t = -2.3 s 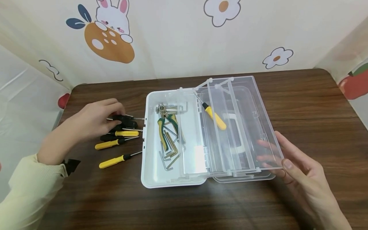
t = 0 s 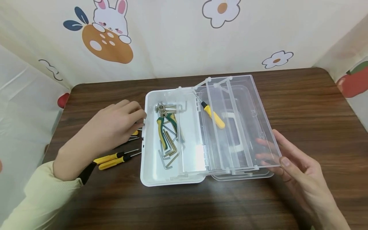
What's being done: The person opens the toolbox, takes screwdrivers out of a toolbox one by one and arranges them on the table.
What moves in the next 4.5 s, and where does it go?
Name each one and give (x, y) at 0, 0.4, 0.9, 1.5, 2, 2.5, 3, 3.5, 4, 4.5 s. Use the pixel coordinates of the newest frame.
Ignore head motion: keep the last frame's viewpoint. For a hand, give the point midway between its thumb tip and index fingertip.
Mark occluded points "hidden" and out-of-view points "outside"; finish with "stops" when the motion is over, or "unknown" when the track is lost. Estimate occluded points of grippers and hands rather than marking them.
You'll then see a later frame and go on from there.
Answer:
white plastic toolbox with clear lid: (205, 135) (205, 135) (205, 135) (205, 134) (214, 133) (216, 134) (217, 135) stops
left hand: (140, 123) (147, 118) (147, 118) (147, 119) (149, 120) (152, 120) (155, 120) (156, 120) (156, 115) (194, 128)
right hand: (281, 147) (282, 146) (282, 145) (266, 149) (284, 148) (283, 151) (280, 152) (305, 143) (297, 149) (296, 150)

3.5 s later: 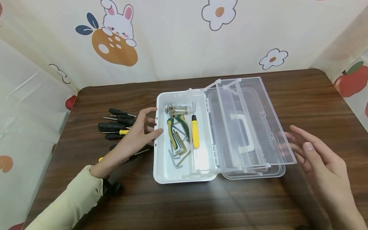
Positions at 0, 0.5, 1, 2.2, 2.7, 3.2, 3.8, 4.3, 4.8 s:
yellow screwdriver with black collar: (195, 130) (195, 130) (195, 130) (195, 139) (195, 139) (195, 139) (195, 127) (161, 117) (136, 118)
left hand: (158, 119) (158, 114) (195, 126) (196, 140) (195, 142) (193, 142) (191, 127) (161, 118) (135, 118)
right hand: (301, 139) (294, 145) (292, 146) stops

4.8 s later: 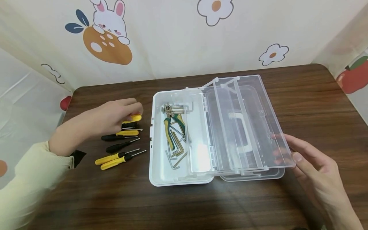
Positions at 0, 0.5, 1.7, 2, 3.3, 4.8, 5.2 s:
white plastic toolbox with clear lid: (214, 135) (214, 135) (214, 135) (214, 135) (214, 133) (185, 135) (182, 133)
yellow screwdriver with black collar: (131, 119) (126, 132) (125, 139) (116, 143) stops
left hand: (130, 120) (123, 134) (135, 136) (147, 137) (153, 138) (152, 137) (148, 134)
right hand: (292, 148) (291, 147) (291, 146) (286, 145) (293, 140) (201, 162) (156, 174)

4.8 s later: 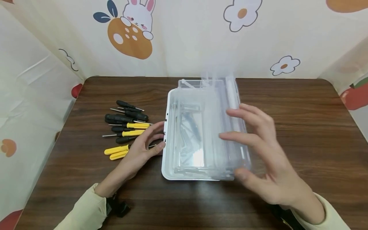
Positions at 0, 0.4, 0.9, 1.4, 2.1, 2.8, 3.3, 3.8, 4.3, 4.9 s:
white plastic toolbox with clear lid: (204, 131) (200, 129) (196, 130) (198, 132) (213, 141) (223, 131) (220, 118) (215, 111) stops
left hand: (166, 132) (162, 128) (161, 128) (162, 131) (168, 100) (189, 109) (185, 120) stops
right hand: (229, 153) (180, 163) (162, 166) (168, 172) (200, 195) (246, 172) (264, 137) (263, 121) (230, 143) (223, 149)

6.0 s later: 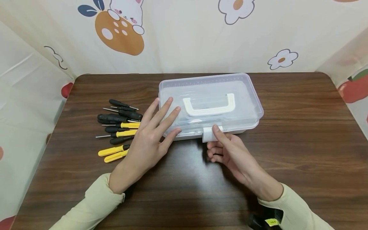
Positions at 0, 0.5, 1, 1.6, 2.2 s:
white plastic toolbox with clear lid: (210, 107) (210, 106) (211, 106) (210, 106) (215, 92)
left hand: (179, 121) (179, 121) (179, 121) (180, 120) (185, 97)
right hand: (211, 133) (214, 146) (225, 135) (217, 124) (219, 108)

